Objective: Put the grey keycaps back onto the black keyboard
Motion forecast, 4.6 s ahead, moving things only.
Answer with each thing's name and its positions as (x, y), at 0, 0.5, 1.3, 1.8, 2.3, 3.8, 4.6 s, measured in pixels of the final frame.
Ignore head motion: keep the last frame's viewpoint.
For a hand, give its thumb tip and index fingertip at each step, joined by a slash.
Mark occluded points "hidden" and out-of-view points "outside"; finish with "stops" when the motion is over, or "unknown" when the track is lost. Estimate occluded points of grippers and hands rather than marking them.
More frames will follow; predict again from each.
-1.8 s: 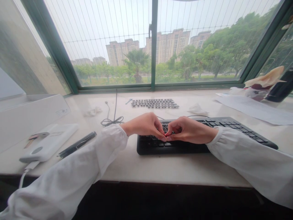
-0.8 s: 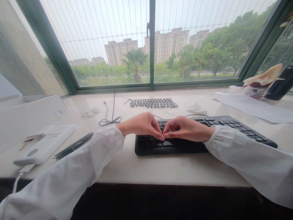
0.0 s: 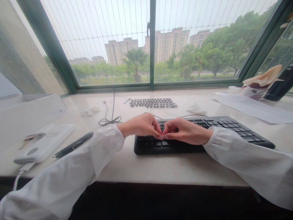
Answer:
left hand: (166, 140)/(158, 137) (165, 140)/(158, 137) (164, 139)/(158, 137) (164, 137)/(158, 136) (166, 128)/(160, 128) (164, 127)/(160, 126) (164, 130)/(160, 129)

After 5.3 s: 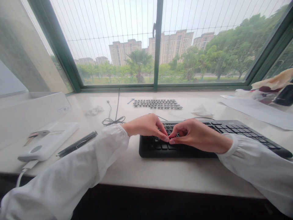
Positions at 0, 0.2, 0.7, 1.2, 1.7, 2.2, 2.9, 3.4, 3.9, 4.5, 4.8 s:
left hand: (170, 142)/(165, 137) (171, 143)/(166, 138) (169, 143)/(167, 141) (166, 140)/(168, 144) (174, 143)/(164, 141) (173, 144)/(164, 138) (171, 143)/(157, 126) (169, 143)/(157, 128) (165, 123)/(151, 118) (158, 120)/(151, 121) (150, 118)/(151, 121)
right hand: (170, 143)/(172, 142) (171, 143)/(172, 143) (170, 142)/(172, 142) (169, 140)/(174, 141) (170, 141)/(173, 142) (170, 141)/(171, 138) (171, 141)/(179, 132) (171, 142)/(181, 134) (172, 140)/(170, 141) (176, 143)/(172, 146) (176, 130)/(172, 132)

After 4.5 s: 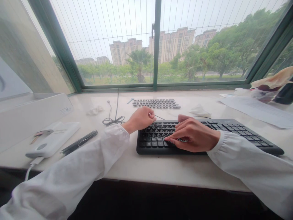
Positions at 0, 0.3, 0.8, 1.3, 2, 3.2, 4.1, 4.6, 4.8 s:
left hand: (155, 119)/(149, 120) (148, 118)/(149, 120) (147, 117)/(148, 119) (146, 116)/(148, 119) (146, 116)/(148, 118) stops
right hand: (171, 141)/(168, 144) (172, 129)/(168, 131) (166, 143)/(157, 138) (167, 143)/(163, 142) (166, 140)/(163, 140) (168, 135)/(167, 141) (168, 134)/(165, 140) (167, 137)/(164, 141) (167, 135)/(167, 142)

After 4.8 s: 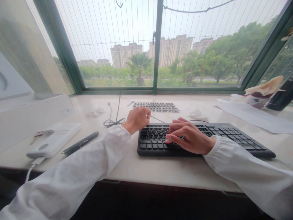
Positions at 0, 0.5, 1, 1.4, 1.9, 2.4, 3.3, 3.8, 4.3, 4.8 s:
left hand: (145, 117)/(147, 120) (145, 118)/(148, 120) (145, 118)/(147, 120) (145, 117)/(147, 120) (145, 117)/(147, 120) (145, 117)/(147, 120) (136, 116)/(138, 116) (137, 115)/(139, 114) (137, 114)/(139, 114) (138, 113)/(141, 114)
right hand: (168, 138)/(167, 144) (167, 139)/(156, 133) (167, 138)/(162, 142) (168, 136)/(161, 140) (167, 138)/(158, 139) (169, 135)/(164, 139) (172, 120)/(170, 124) (159, 109)/(159, 110) (151, 110)/(151, 109) (155, 109)/(155, 107)

